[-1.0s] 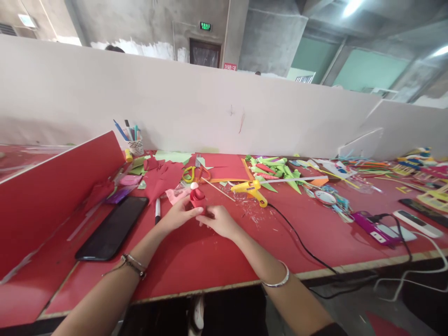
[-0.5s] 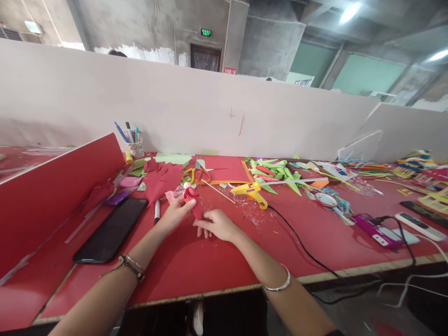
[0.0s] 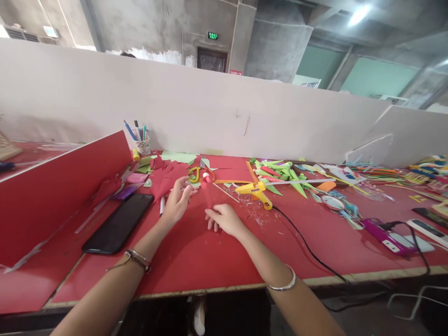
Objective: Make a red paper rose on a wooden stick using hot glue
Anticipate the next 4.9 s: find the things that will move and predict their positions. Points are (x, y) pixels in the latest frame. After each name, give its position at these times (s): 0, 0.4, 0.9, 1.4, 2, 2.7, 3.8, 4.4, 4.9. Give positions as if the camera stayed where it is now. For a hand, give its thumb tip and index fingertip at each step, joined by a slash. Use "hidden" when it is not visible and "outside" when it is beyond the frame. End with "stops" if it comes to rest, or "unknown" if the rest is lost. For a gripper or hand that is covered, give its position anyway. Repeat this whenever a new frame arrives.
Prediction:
small pink plastic packet: (191, 190) (189, 192) (194, 191) (199, 200) (201, 198) (186, 192) stops
left hand: (190, 187)/(191, 179) (186, 200)/(185, 185) (189, 199)/(192, 187) (198, 207)/(199, 197) (199, 197)/(198, 191) (207, 205)/(210, 196) (196, 188)/(194, 200) (207, 197)/(205, 194) (214, 203)/(207, 199)
right hand: (208, 210)/(207, 221) (208, 212)/(220, 223) (211, 191)/(205, 185) (207, 207)/(203, 204) (211, 202)/(208, 205) (211, 203)/(205, 201) (212, 202)/(214, 209) (215, 199)/(214, 200) (217, 198)/(215, 196)

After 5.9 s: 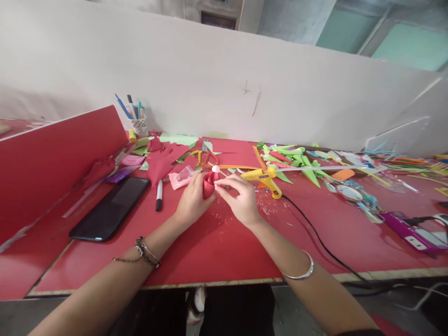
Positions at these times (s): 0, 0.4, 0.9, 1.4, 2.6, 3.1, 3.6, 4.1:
red paper cone with white ball: (209, 185) (209, 185) (210, 185) (213, 209) (213, 209) (213, 209) (213, 209) (213, 200)
right hand: (219, 187)/(214, 185) (219, 187)/(213, 186) (221, 183)/(221, 172) (215, 187)/(219, 173) (217, 188)/(214, 189) (224, 180)/(224, 182) (224, 181)/(217, 182) (226, 180)/(219, 185)

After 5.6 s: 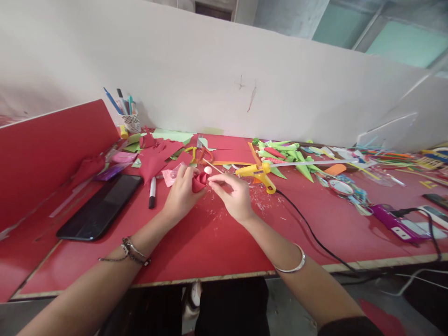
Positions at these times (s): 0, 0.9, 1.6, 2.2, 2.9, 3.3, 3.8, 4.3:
red paper cone with white ball: (199, 181) (201, 182) (202, 184) (194, 203) stops
left hand: (201, 187)/(202, 176) (203, 187)/(203, 177) (206, 189)/(206, 178) (191, 178)/(196, 169) (208, 180)/(212, 177) (211, 182)/(212, 180) (197, 169)/(198, 172) (189, 166)/(192, 167)
right hand: (212, 183)/(208, 182) (208, 187)/(205, 185) (207, 189)/(205, 188) (207, 188)/(205, 193) (211, 184)/(207, 181) (211, 184)/(208, 185) (215, 179)/(215, 180) (219, 177)/(210, 180)

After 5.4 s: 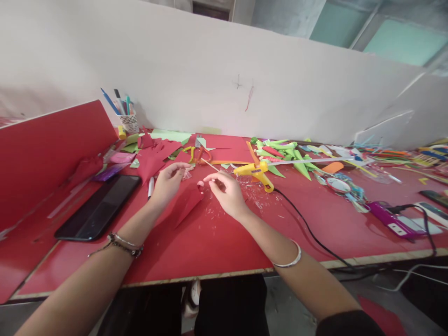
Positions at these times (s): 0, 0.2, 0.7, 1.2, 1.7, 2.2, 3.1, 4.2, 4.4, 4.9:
red paper cone with white ball: (190, 201) (190, 201) (190, 201) (194, 193) (195, 179) (198, 179) (198, 181) (190, 173) (187, 172) (192, 179)
left hand: (187, 170)/(190, 167) (183, 172)/(187, 167) (196, 177)/(188, 173) (196, 201)/(189, 197) (201, 189)/(197, 187) (198, 188)/(200, 174) (200, 187)/(200, 171) (201, 179)/(201, 184) (199, 173)/(209, 175) (202, 176)/(216, 176)
right hand: (212, 181)/(205, 182) (209, 183)/(205, 182) (215, 178)/(207, 173) (212, 179)/(209, 177) (214, 177)/(212, 171) (211, 180)/(210, 178) (210, 179)/(208, 178) (215, 175)/(210, 174) (208, 182)/(206, 179) (211, 183)/(208, 182)

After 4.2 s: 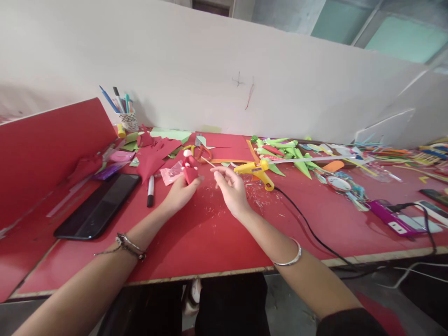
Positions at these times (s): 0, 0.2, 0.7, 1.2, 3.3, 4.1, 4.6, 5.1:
red paper cone with white ball: (190, 171) (186, 170) (191, 177) (191, 171) hidden (198, 177) stops
left hand: (201, 178)/(201, 183) (199, 171)/(209, 173) (202, 175)/(216, 175) (204, 180)/(206, 181) unknown
right hand: (216, 173)/(210, 172) (208, 180)/(206, 177) (211, 182)/(208, 181) (211, 181)/(209, 181) (204, 191)/(199, 190) (209, 181)/(204, 178) stops

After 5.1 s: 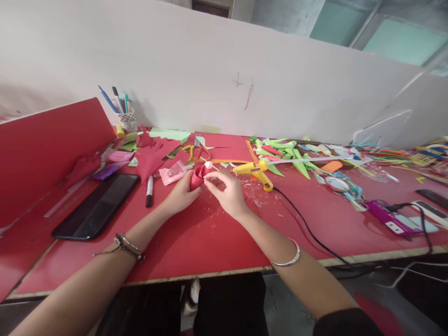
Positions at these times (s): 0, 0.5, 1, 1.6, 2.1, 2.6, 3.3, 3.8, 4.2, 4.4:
left hand: (204, 185)/(206, 172) (200, 184)/(202, 171) (204, 188)/(211, 177) (203, 189)/(209, 183) (207, 193)/(208, 195) (210, 194)/(205, 200) (209, 194)/(207, 200) (205, 189)/(202, 198) (201, 204)/(200, 216) (200, 206)/(200, 217)
right hand: (208, 182)/(203, 179) (212, 177)/(211, 168) (200, 190)/(200, 174) (200, 191)/(199, 177) (203, 185)/(200, 177) (203, 184)/(201, 181) (203, 184)/(200, 183) (203, 185)/(200, 183) (201, 194)/(191, 193) (201, 196)/(195, 197)

